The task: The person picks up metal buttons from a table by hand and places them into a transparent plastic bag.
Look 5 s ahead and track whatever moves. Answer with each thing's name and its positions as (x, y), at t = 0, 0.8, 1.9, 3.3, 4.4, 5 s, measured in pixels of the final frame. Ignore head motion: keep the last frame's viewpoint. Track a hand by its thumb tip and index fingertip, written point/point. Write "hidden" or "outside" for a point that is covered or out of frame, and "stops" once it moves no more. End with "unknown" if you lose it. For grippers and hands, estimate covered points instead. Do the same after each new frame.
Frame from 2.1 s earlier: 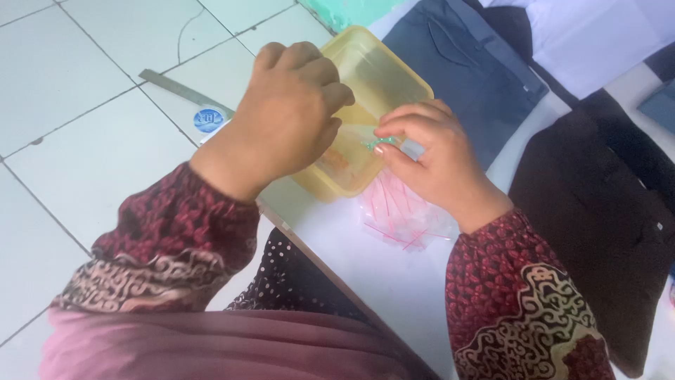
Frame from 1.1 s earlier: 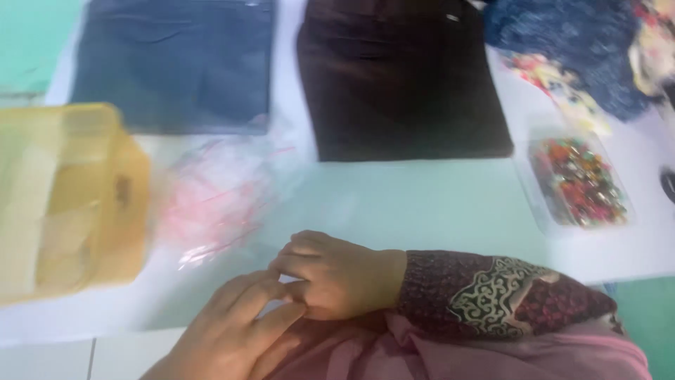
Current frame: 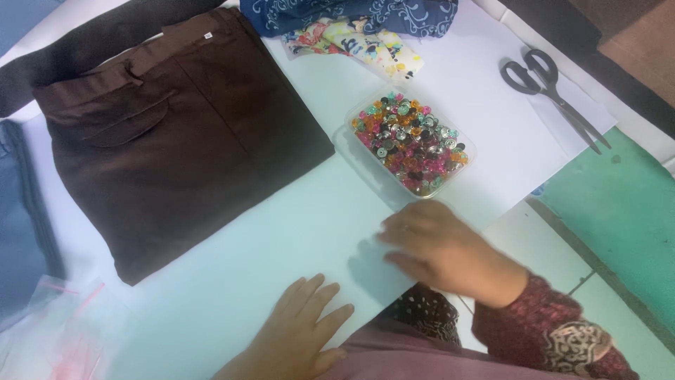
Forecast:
left hand: (340, 355)/(349, 310) (408, 249)/(413, 208) (318, 167)/(360, 158) (241, 285)/(257, 248) (266, 293)/(272, 262) (294, 227)/(300, 213)
right hand: (384, 264)/(376, 243) (403, 137)/(382, 122) (369, 162)/(352, 157) (274, 261)/(272, 258) (368, 133)/(357, 136) (347, 163)/(335, 156)

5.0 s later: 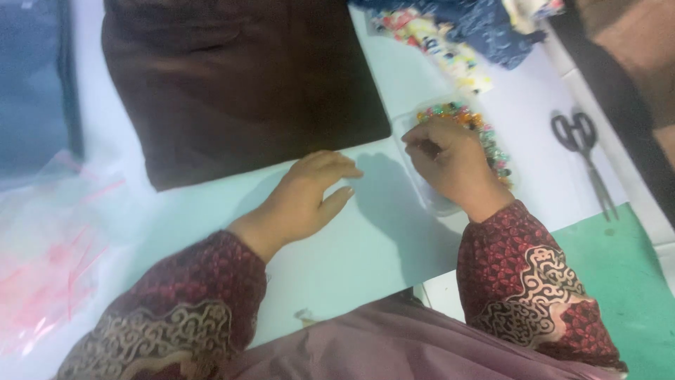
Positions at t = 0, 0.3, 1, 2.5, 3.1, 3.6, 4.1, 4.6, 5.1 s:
left hand: (350, 186)/(359, 175) (265, 190)/(278, 180) (270, 213)/(277, 199) (417, 179)/(418, 165) (267, 186)/(276, 161) (268, 196)/(273, 191) (273, 202)/(270, 206) (267, 192)/(263, 200) (262, 196)/(259, 210)
right hand: (414, 145)/(406, 135) (297, 210)/(285, 211) (308, 201)/(304, 207) (468, 152)/(459, 138) (292, 199)/(281, 198) (303, 186)/(298, 182) (293, 192)/(294, 193) (298, 186)/(294, 189) (305, 190)/(295, 194)

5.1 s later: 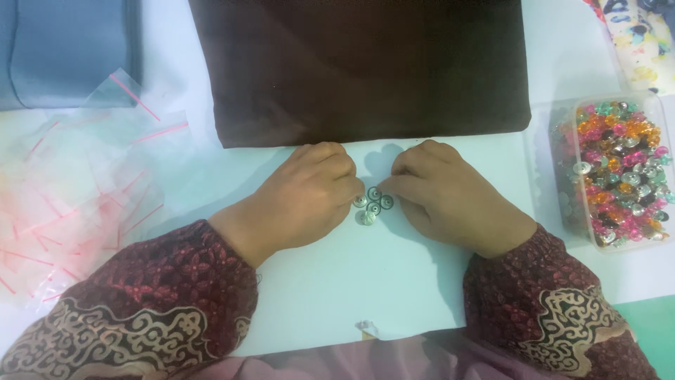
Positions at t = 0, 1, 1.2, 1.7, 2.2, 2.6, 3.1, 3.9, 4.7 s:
round metal button: hidden hidden hidden (645, 189) (536, 187) (442, 196) (359, 186) (362, 193) hidden
left hand: (345, 184)/(338, 202) (548, 232)/(550, 230) (584, 228)/(573, 206) (660, 196)/(668, 166) (551, 198)/(566, 192) (451, 208)/(463, 203) (354, 185)/(367, 186) (352, 198)/(379, 185) (590, 180)/(585, 176)
right hand: (399, 188)/(386, 192) outside/(674, 193) (663, 199)/(642, 178) outside (635, 191)/(630, 168) (659, 189)/(639, 192) (399, 192)/(390, 189) (397, 195)/(386, 196) (616, 171)/(617, 154)

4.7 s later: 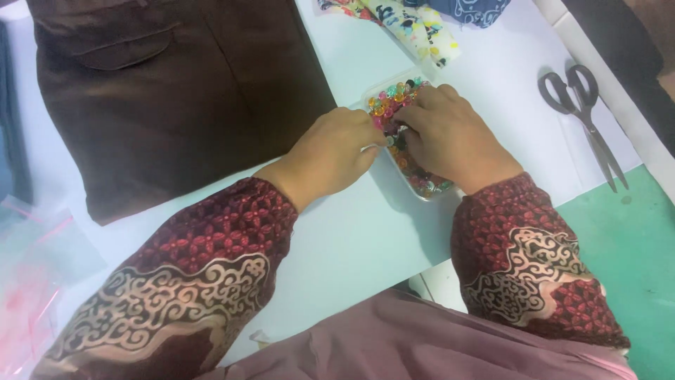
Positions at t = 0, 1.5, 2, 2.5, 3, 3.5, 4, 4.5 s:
round metal button: (388, 140) (353, 122) (201, 200) (222, 217) (217, 219) (217, 234) (205, 235) hidden
round metal button: hidden hidden hidden (219, 201) (224, 203) (230, 213) stops
left hand: (377, 148)/(382, 145) (347, 130)/(343, 127) (192, 212)/(188, 202) (205, 220)/(203, 217) (199, 222)/(198, 222) (199, 226)/(201, 221) (199, 231)/(206, 227) (220, 246)/(204, 237)
right hand: (411, 133)/(406, 119) (464, 102)/(457, 109) (231, 192)/(236, 199) (224, 204)/(222, 203) (234, 194)/(227, 198) (242, 199)/(236, 206) (241, 240)/(228, 220) (225, 234)/(217, 224)

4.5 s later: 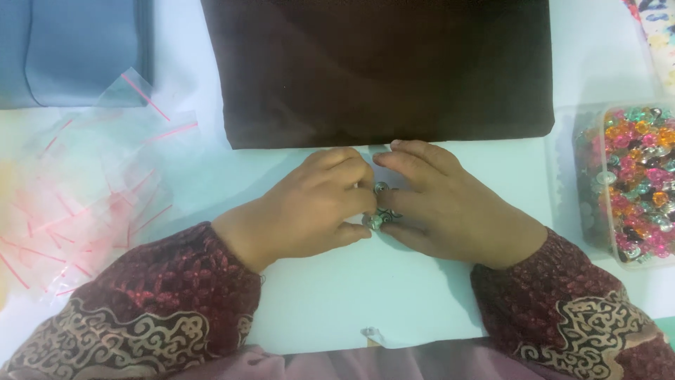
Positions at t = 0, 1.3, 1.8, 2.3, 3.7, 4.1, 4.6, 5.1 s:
round metal button: hidden hidden (614, 177) hidden (378, 199) hidden hidden hidden
left hand: (372, 230)/(363, 216) (534, 257)/(550, 224) (513, 276)/(530, 239) (360, 323)/(386, 295) (350, 221)/(367, 193) (354, 231)/(369, 208) (228, 370)/(227, 341) (129, 352)/(90, 328)
right hand: (381, 217)/(381, 205) (647, 188)/(637, 173) (613, 187)/(604, 169) (666, 179)/(649, 173) (394, 196)/(373, 187) (388, 220)/(372, 203) (341, 237)/(342, 214) (141, 207)/(106, 188)

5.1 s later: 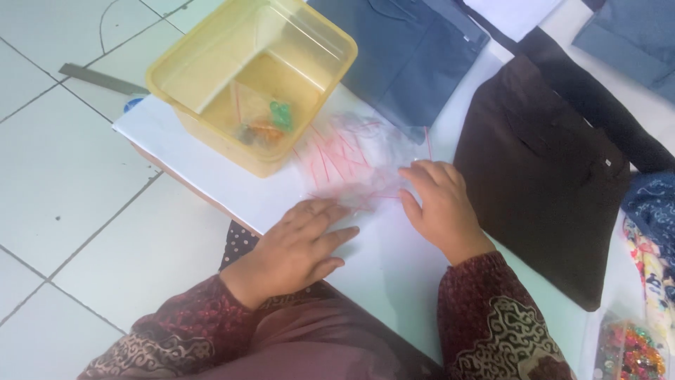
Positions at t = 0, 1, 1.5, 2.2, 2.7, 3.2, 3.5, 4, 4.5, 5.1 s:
empty transparent zip bag: (382, 182) (559, 229) outside outside outside outside outside outside outside outside
left hand: (342, 261)/(355, 231) (661, 259)/outside outside outside outside outside outside outside (671, 244)/(661, 247) outside
right hand: (403, 191)/(399, 170) (636, 276)/(630, 263) outside outside outside (666, 243)/outside (658, 240)/(670, 252) outside outside outside

